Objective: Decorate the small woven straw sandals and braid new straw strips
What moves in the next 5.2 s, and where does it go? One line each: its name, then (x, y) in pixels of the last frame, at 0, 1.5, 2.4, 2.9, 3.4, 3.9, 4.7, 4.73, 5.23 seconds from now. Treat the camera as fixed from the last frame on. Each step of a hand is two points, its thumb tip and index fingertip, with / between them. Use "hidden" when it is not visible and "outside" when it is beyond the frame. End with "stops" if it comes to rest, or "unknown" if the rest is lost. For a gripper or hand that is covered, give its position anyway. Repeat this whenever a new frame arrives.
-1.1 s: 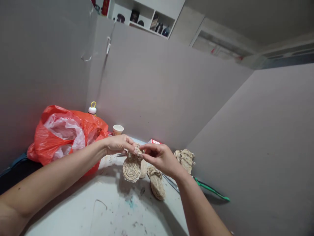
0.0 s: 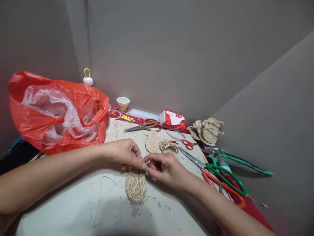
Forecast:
small woven straw sandal: (136, 183) (133, 182) (135, 184) (134, 187) (135, 189) (135, 189) (136, 189) (136, 190) (131, 201)
left hand: (146, 168)/(141, 166) (140, 171)/(137, 166) (143, 179)/(139, 173) (142, 178)/(138, 172) (142, 176)/(138, 172) (141, 175)/(139, 172) (141, 175)/(139, 172) (142, 175)/(138, 172) (139, 190)/(135, 183)
right hand: (147, 169)/(143, 168) (139, 149)/(141, 146) (122, 118)/(125, 117) (123, 114)/(124, 112) (123, 115)/(125, 114) (122, 110)/(125, 110) (131, 144)/(136, 145) (131, 145)/(137, 147) (136, 152)/(142, 157)

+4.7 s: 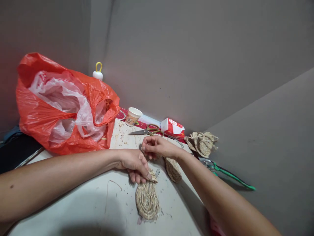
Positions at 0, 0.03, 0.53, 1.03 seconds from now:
small woven straw sandal: (147, 197) (147, 198) (145, 211) (145, 210)
left hand: (153, 182)/(149, 179) (153, 183)/(148, 179) (154, 200)/(146, 191) (152, 198)/(147, 191)
right hand: (142, 149)/(146, 150) (141, 150)/(146, 152) (146, 158)/(150, 162) (150, 163)/(150, 162)

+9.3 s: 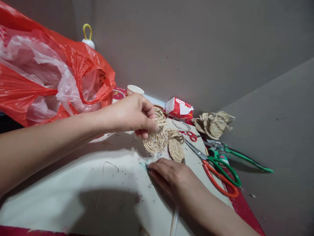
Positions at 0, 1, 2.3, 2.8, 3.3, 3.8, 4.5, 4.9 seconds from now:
small woven straw sandal: (155, 133) (164, 148) (170, 142) (175, 143) (172, 160) (174, 166) (164, 160) (166, 165)
tiny silver bead: hidden hidden hidden hidden (194, 139) (180, 152) (163, 140) (166, 142)
left hand: (160, 130)/(153, 129) (165, 148)/(163, 151) (175, 147)/(167, 152) (171, 148)/(163, 154) (171, 158)/(166, 155) (176, 164)/(168, 158) (166, 154)/(158, 147) (169, 157)/(161, 150)
right hand: (153, 170)/(149, 175) (176, 145)/(172, 143) (177, 140)/(178, 142) (180, 151)/(179, 156) (198, 147)/(200, 149) (190, 162)/(183, 156) (200, 161)/(196, 157) (176, 153)/(170, 139)

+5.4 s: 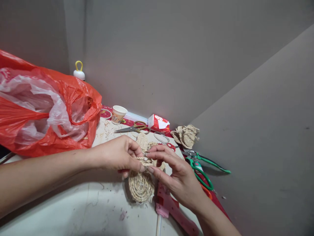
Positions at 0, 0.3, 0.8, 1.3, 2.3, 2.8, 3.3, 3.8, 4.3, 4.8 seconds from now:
small woven straw sandal: (141, 180) (141, 180) (141, 185) (141, 179) (124, 169) (124, 174) (122, 179) (120, 180) stops
left hand: (148, 171)/(141, 165) (148, 171)/(142, 164) (145, 176)/(142, 167) (146, 168)/(140, 164) (128, 157)/(124, 154) (127, 162)/(125, 159) (126, 165)/(125, 161) (125, 166)/(124, 163) stops
right hand: (150, 167)/(146, 159) (149, 166)/(147, 160) (150, 170)/(148, 165) (158, 170)/(153, 156) (154, 145)/(161, 150) (158, 147)/(159, 140) (137, 111)/(135, 107) (114, 115)/(116, 114) (114, 114)/(116, 115) (137, 134)/(140, 137)

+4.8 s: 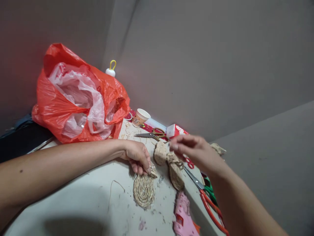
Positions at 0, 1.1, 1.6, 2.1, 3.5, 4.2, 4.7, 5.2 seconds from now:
small woven straw sandal: (144, 187) (150, 186) (153, 187) (155, 190) (155, 192) (156, 191) (160, 171) (160, 171)
pink hot glue gun: (184, 218) (186, 221) (192, 224) (199, 228) (198, 231) (201, 233) outside outside
left hand: (150, 175)/(148, 171) (156, 176)/(152, 171) (159, 178)/(155, 172) (163, 182)/(157, 176) (164, 185)/(157, 178) (164, 184)/(158, 177) (165, 162)/(160, 158) (165, 163)/(160, 158)
right hand: (170, 145)/(171, 148) outside/(193, 224) unknown

